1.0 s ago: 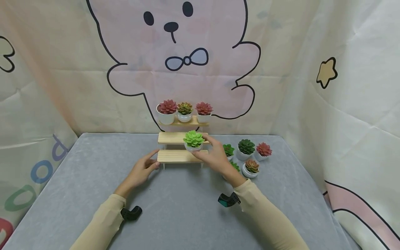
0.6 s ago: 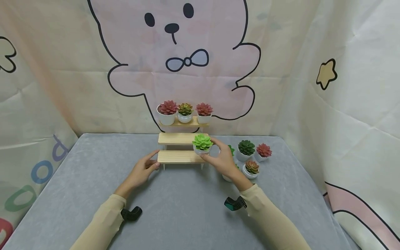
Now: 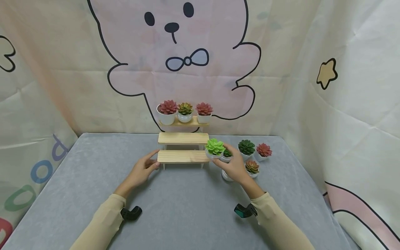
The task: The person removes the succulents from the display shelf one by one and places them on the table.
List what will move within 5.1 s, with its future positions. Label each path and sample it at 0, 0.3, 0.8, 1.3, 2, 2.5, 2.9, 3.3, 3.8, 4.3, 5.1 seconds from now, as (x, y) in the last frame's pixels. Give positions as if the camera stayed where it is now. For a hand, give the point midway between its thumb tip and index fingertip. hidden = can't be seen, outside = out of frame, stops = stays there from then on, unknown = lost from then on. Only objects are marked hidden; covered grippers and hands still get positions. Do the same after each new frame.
light green succulent in round white pot: (214, 149) (220, 152) (230, 154) (240, 154) (255, 153) (262, 154) (267, 156) (270, 160) (269, 166) stops
right hand: (217, 151) (224, 154) (234, 157) (245, 157) (259, 155) (266, 156) (272, 158) (274, 162) (275, 168) (275, 170) (280, 170)

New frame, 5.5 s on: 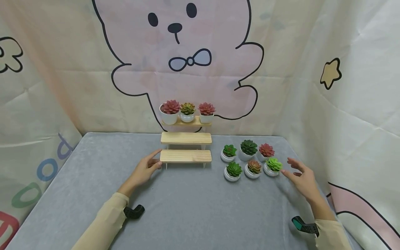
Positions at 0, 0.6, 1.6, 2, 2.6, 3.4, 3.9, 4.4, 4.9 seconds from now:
right hand: (288, 165) (272, 152) (242, 138) (234, 134) (224, 124) (217, 117) (213, 113) (210, 111) (209, 112)

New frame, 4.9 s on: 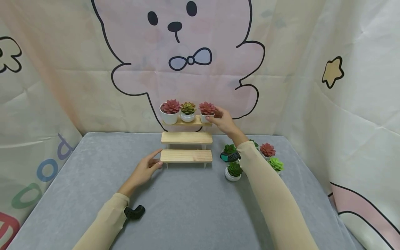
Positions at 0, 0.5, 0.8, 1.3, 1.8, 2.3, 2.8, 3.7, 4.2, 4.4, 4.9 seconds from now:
pink succulent in square white pot: (207, 112) (208, 112) (209, 111) (214, 112) (222, 116) (231, 126) (235, 132) (240, 148) (242, 161) (243, 164) (246, 173)
right hand: (210, 112) (211, 112) (212, 112) (216, 112) (226, 117) (235, 127) (239, 133) (245, 149) (247, 161) (248, 164) (251, 173)

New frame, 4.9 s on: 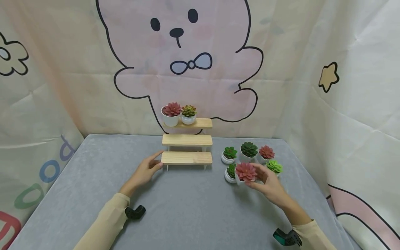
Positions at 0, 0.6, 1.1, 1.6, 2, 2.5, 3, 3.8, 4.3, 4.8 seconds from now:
pink succulent in square white pot: (246, 174) (246, 185) (242, 194) stops
right hand: (250, 175) (250, 185) (247, 195) (246, 197) (247, 197) (247, 198) (250, 196) (257, 170) (242, 153) (228, 141)

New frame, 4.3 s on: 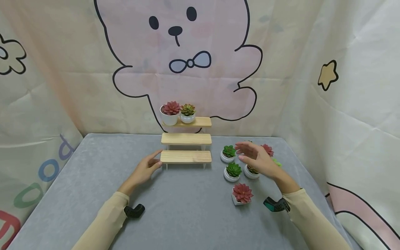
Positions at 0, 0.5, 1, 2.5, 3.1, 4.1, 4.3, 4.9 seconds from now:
right hand: (241, 152) (227, 140) (215, 129) (195, 113) (193, 113) (189, 116) (189, 115) (194, 114)

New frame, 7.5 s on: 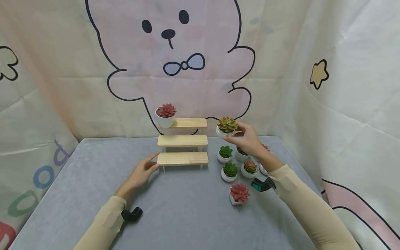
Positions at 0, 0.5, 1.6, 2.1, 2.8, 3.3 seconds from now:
yellow-green succulent in round white pot: (226, 128) (237, 133) (253, 150) (259, 160) (264, 175) (263, 186)
right hand: (228, 130) (238, 135) (256, 153) (261, 162) (266, 177) (265, 188)

